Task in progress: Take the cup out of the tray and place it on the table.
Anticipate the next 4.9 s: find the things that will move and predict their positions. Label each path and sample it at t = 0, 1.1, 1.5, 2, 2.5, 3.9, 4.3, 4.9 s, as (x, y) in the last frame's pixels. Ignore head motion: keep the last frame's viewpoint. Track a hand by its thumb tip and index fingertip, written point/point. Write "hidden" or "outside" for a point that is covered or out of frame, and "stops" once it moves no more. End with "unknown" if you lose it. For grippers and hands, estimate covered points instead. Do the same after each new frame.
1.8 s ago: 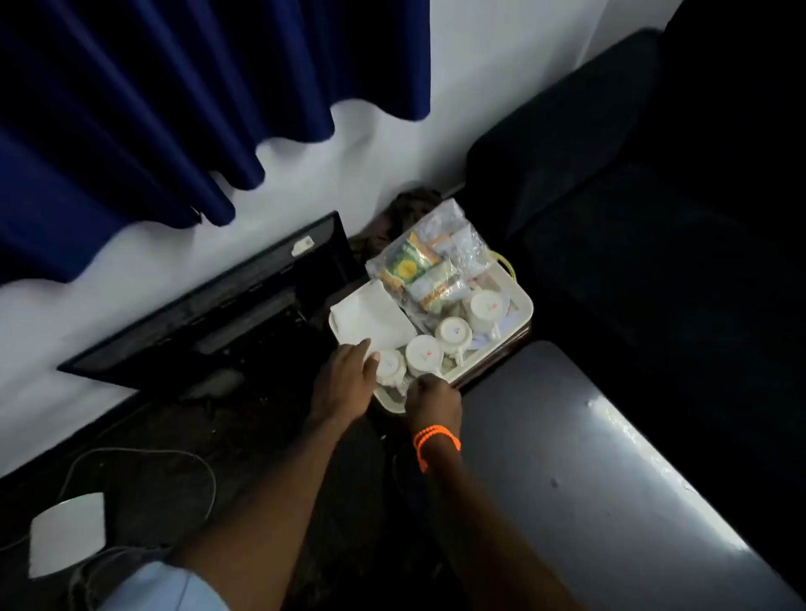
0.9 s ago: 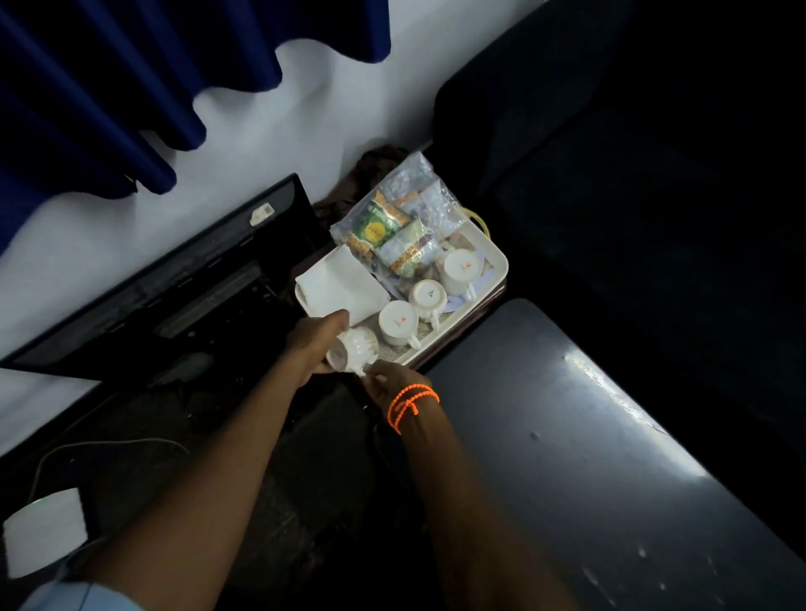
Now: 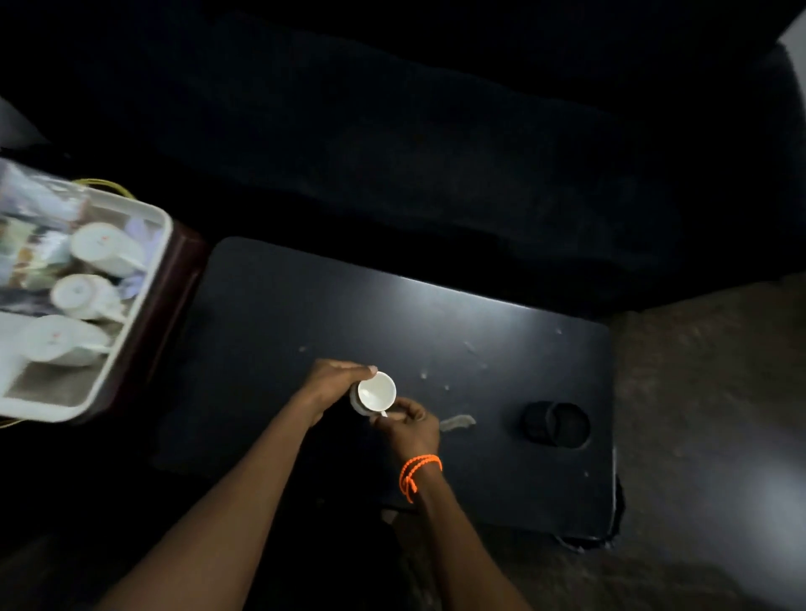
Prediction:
white patterned teacup: (374, 393) (457, 465) stops
plain white cup: (60, 341) (60, 341) (60, 341) (60, 341) (57, 345) (359, 436) (359, 447) (355, 448)
left hand: (375, 375)/(373, 376) (459, 444)/(460, 440) (396, 396)/(393, 393) (102, 341)/(109, 339) (34, 307)/(50, 341) (356, 399)/(364, 413) (363, 411)/(368, 424) (302, 362)/(305, 379)
right hand: (370, 424)/(383, 406) (441, 485)/(459, 485) (397, 454)/(439, 431) (133, 374)/(140, 357) (92, 342)/(86, 352) (349, 464)/(356, 478) (339, 474)/(347, 487) (355, 424)/(364, 446)

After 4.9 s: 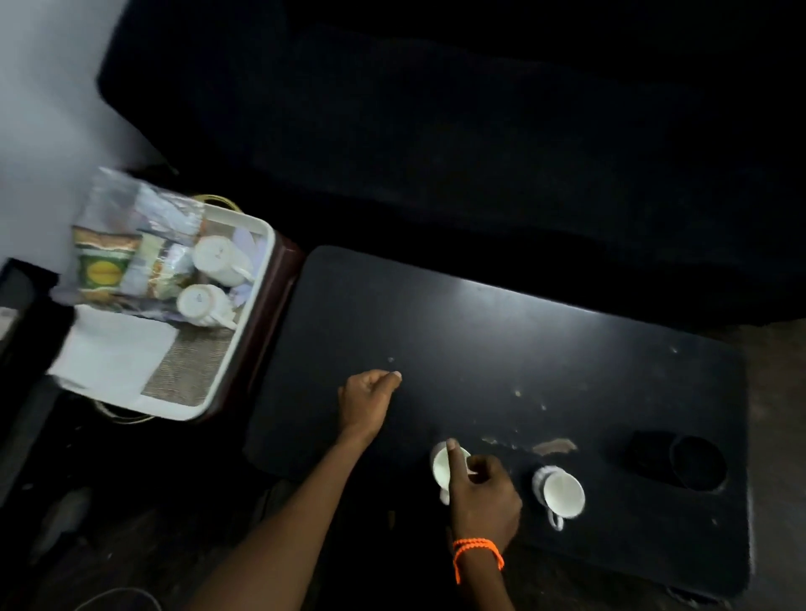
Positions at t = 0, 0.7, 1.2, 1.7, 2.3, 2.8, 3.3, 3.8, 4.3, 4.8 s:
white patterned teacup: (204, 305) (202, 304) (197, 300) (218, 299) (379, 343) (445, 375) (451, 381) stops
left hand: (397, 374)/(398, 391) (160, 289)/(173, 295) (136, 274)/(170, 298) (184, 295)/(189, 305) (370, 360)/(373, 333) (436, 402)/(436, 359) (441, 408)/(440, 363) (358, 336)/(361, 312) (184, 249)/(187, 257) (145, 235)/(193, 250)
right hand: (454, 443)/(463, 466) (224, 315)/(221, 315) (213, 307)/(221, 317) (230, 297)/(237, 311) (409, 350)/(391, 343) (464, 379)/(449, 359) (471, 386)/(455, 368) (433, 307)/(428, 298) (255, 269)/(246, 273) (231, 249)/(240, 270)

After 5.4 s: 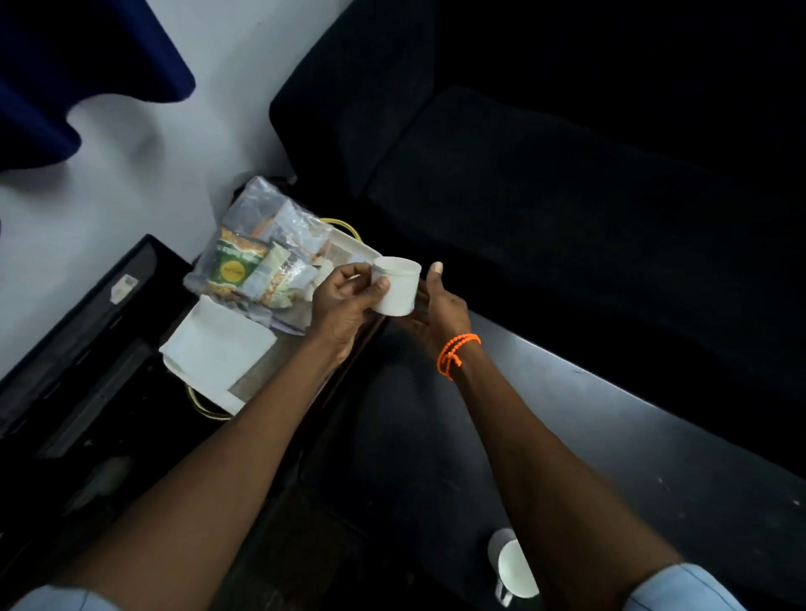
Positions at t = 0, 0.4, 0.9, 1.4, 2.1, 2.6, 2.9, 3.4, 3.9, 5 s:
plain white cup: (395, 286) (531, 354) (658, 487) (653, 529) (658, 530) (658, 530) (658, 530) (658, 530) (658, 530) (656, 550)
left hand: (386, 286)/(374, 276) (521, 388)/(520, 336) (648, 522)/(658, 468) (646, 561)/(668, 512) (626, 533)/(633, 489) outside/(525, 532) (544, 609)/(522, 537) (543, 610)/(521, 539) outside/(524, 528) (563, 499)/(543, 463)
right hand: (432, 264)/(403, 282) (563, 346)/(540, 349) (686, 491)/(675, 481) (670, 530)/(657, 518) (702, 507)/(691, 506) outside outside outside outside (636, 551)/(677, 544)

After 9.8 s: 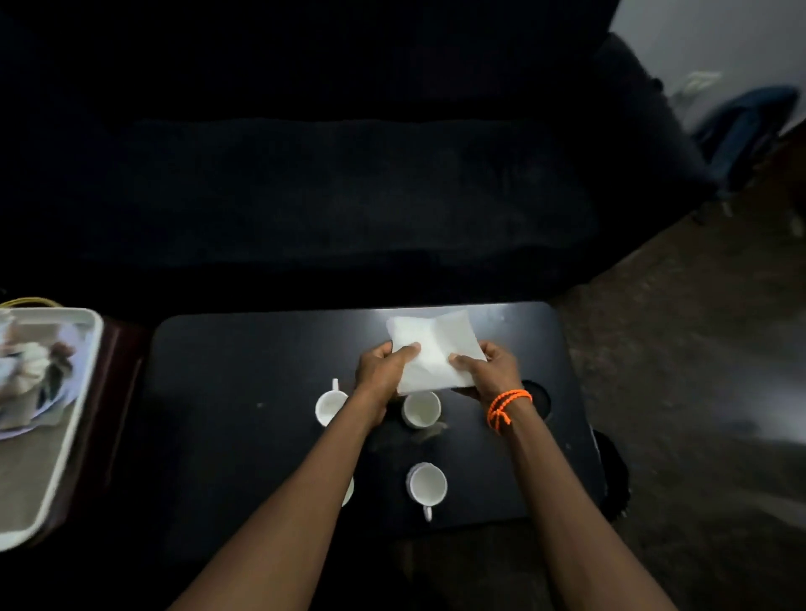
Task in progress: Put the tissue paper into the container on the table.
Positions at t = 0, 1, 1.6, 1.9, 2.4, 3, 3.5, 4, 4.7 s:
white tissue paper: (435, 350) (555, 410) (543, 405) (537, 394) (537, 397) (540, 415) (529, 439) (529, 448) (545, 446)
black cylindrical container: (536, 401) (536, 401) (536, 401) (536, 401) (536, 401) (527, 432) (518, 455) (518, 464) hidden
left hand: (419, 350)/(417, 354) (547, 423)/(547, 415) (545, 406)/(547, 402) (532, 410)/(529, 410) (510, 402)/(510, 403) (505, 392)/(506, 419) (491, 412)/(495, 437) (491, 419)/(496, 443) (437, 375)/(452, 406)
right hand: (451, 364)/(459, 354) (561, 422)/(561, 414) (546, 398)/(540, 392) (543, 399)/(548, 382) (547, 380)/(554, 391) (568, 396)/(545, 427) (561, 423)/(537, 448) (558, 430)/(537, 461) (480, 371)/(496, 367)

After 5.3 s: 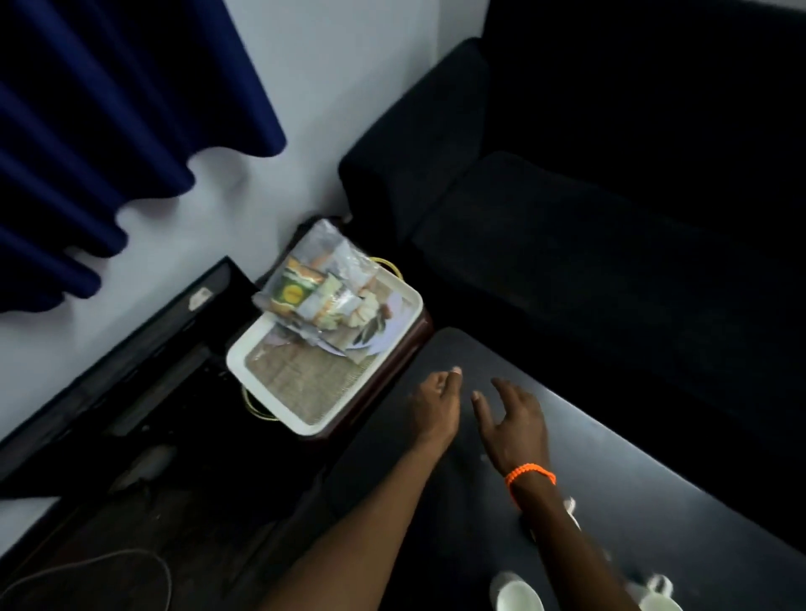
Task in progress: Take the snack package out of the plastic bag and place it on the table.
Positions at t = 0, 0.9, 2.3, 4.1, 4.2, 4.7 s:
clear plastic zip bag: (316, 280) (305, 266) (380, 286) (526, 327) (538, 332) (569, 324)
white snack packet: (349, 263) (335, 252) hidden hidden hidden (683, 322)
left hand: (455, 371)/(457, 384) (292, 292)/(277, 292) (347, 258)/(350, 254) (533, 302)/(547, 294) (526, 296)/(536, 292) (520, 281)/(531, 279)
right hand: (477, 401)/(495, 387) (323, 275)/(353, 302) (425, 307)/(443, 292) (527, 312)/(521, 317) (520, 324)/(510, 326) (718, 347)/(738, 343)

